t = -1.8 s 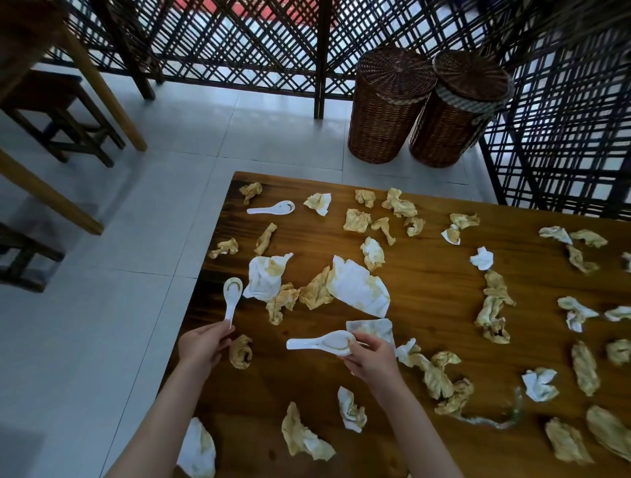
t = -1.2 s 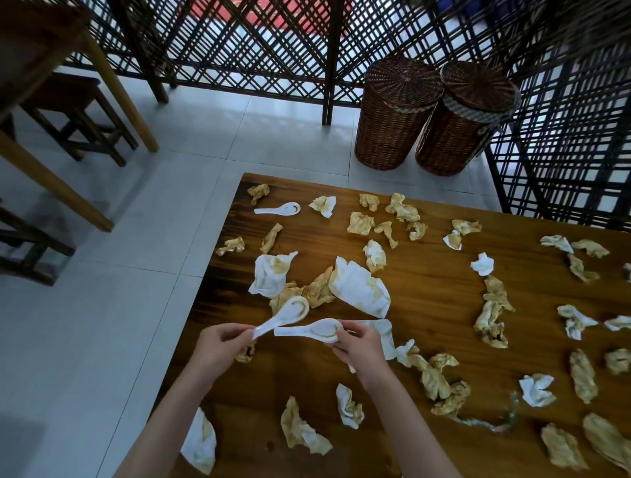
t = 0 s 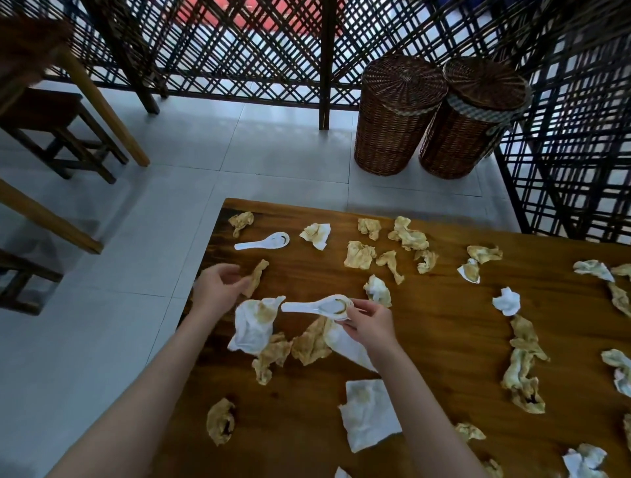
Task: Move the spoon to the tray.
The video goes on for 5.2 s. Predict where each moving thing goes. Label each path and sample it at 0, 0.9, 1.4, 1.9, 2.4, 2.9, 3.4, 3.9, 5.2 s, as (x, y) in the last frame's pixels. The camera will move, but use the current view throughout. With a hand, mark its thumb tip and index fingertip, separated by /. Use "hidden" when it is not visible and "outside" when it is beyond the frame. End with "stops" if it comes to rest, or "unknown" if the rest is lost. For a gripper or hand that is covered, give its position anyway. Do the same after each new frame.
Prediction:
white ceramic spoon: (320, 307) (329, 296) (373, 369) outside outside outside outside outside outside
white ceramic spoon: (320, 306) (329, 294) (373, 366) outside outside outside outside outside outside
white ceramic spoon: (266, 241) (283, 245) (356, 335) outside outside outside outside outside outside
left hand: (251, 275)/(239, 265) (250, 244)/(247, 244) (312, 319)/(310, 315) outside outside outside outside outside outside
right hand: (345, 305)/(346, 299) (355, 297)/(355, 291) (415, 378)/(414, 366) outside outside outside outside outside outside

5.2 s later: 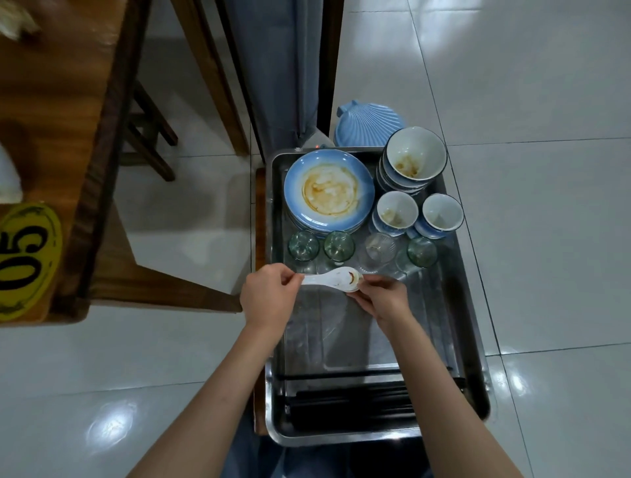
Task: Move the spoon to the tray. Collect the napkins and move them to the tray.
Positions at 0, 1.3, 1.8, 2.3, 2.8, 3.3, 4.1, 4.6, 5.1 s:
bunch of crumpled napkins: (8, 177) (8, 177) (8, 177) (8, 177) (8, 177) (8, 177) outside outside outside
left hand: (302, 270)/(297, 275) (291, 286)/(275, 273) (266, 306)/(246, 266) unknown
right hand: (354, 286)/(359, 282) (363, 282)/(376, 280) (357, 296)/(388, 272) unknown

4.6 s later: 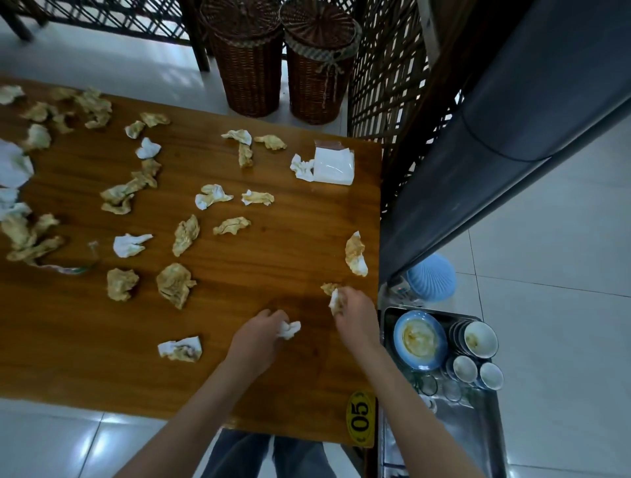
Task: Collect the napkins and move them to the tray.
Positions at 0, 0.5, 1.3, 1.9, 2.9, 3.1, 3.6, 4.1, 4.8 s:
bunch of crumpled napkins: (287, 329) (277, 305) (261, 300) (166, 286) (143, 266) (143, 261) (136, 201) (138, 205) (162, 181)
bunch of crumpled napkins: (336, 301) (327, 286) (348, 249) (241, 278) (175, 280) (181, 271) (176, 237) (185, 236) (206, 199)
left hand: (282, 331)/(288, 320) (271, 307)/(277, 292) (259, 305)/(263, 290) (163, 295)/(161, 274) (141, 282)/(146, 233) (139, 267)/(145, 237) (135, 207)/(134, 180) (132, 216)/(135, 194) (163, 193)/(160, 166)
right hand: (341, 309)/(335, 294) (333, 290)/(326, 280) (348, 259)/(346, 252) (235, 292)/(244, 260) (183, 290)/(181, 265) (184, 280)/(186, 262) (178, 245)/(181, 219) (193, 239)/(193, 219) (206, 211)/(211, 183)

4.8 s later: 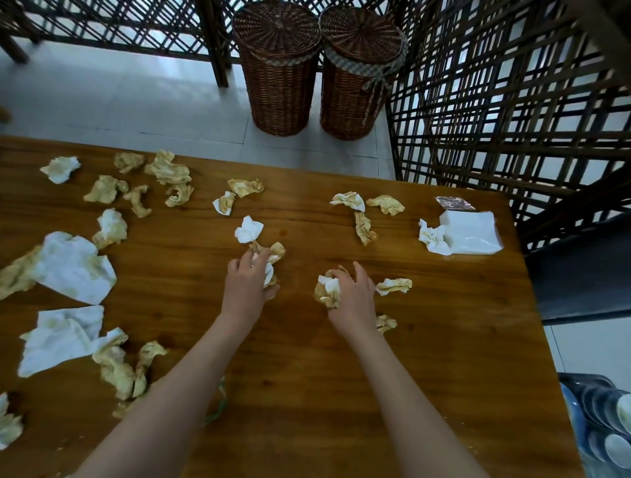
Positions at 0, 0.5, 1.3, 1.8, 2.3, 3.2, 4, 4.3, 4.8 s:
bunch of crumpled napkins: (268, 268) (267, 278) (308, 322) (315, 371) outside outside outside outside outside
bunch of crumpled napkins: (328, 290) (350, 305) (371, 312) (388, 350) (418, 451) outside outside outside outside
left hand: (274, 285)/(265, 250) (262, 289)/(260, 268) (310, 341)/(308, 320) (322, 394)/(316, 362) outside/(378, 464) outside outside outside outside
right hand: (332, 307)/(333, 268) (352, 312)/(356, 281) (367, 330)/(364, 284) (387, 352)/(379, 339) (412, 457)/(413, 428) outside outside outside outside

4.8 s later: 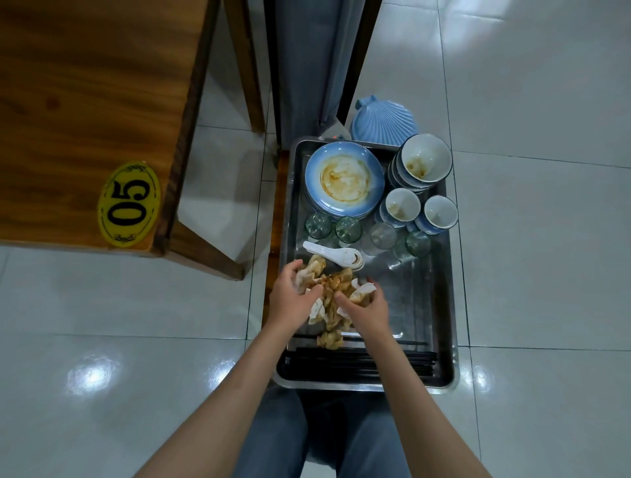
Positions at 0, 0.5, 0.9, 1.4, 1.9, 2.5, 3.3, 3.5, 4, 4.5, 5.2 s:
bunch of crumpled napkins: (312, 284) (308, 302) (308, 302) (308, 302) (308, 302) hidden hidden hidden hidden hidden hidden
left hand: (322, 284)/(302, 259) (315, 287)/(295, 256) (310, 265)/(288, 199) unknown
right hand: (334, 294)/(360, 280) (345, 307)/(388, 274) (361, 304)/(416, 228) unknown

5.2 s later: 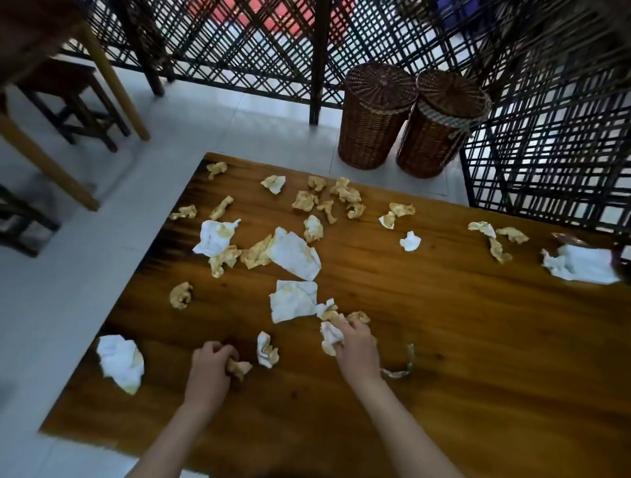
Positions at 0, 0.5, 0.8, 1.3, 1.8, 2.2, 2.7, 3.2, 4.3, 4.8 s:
bunch of stained napkins: (238, 369) (274, 355) (281, 364) (300, 304) (304, 310) (301, 319) (287, 320) (269, 291) (227, 242) (237, 255)
bunch of white stained napkins: (331, 336) (331, 331) (327, 327) (346, 336) (343, 339) (342, 335) (322, 354) (319, 307) (291, 227) (284, 259)
thin plastic wrapper strip: (402, 371) (402, 371) (402, 371) (413, 383) (321, 379) (307, 382) (297, 341) (299, 289) (273, 224) (271, 244)
left hand: (222, 366)/(236, 358) (261, 363)/(270, 339) (269, 358)/(279, 339) (294, 313)/(299, 288) (286, 309)/(302, 293) (285, 324)/(298, 309) (275, 326)/(282, 313) (255, 298)/(262, 283) (237, 257)/(222, 230) (228, 261)/(237, 252)
right hand: (339, 336)/(332, 315) (331, 343)/(334, 301) (339, 339)/(334, 313) (346, 353)/(348, 322) (361, 338)/(349, 329) (354, 349)/(348, 327) (319, 361)/(317, 346) (319, 307)/(321, 297) (296, 243)/(298, 227) (294, 269)/(294, 256)

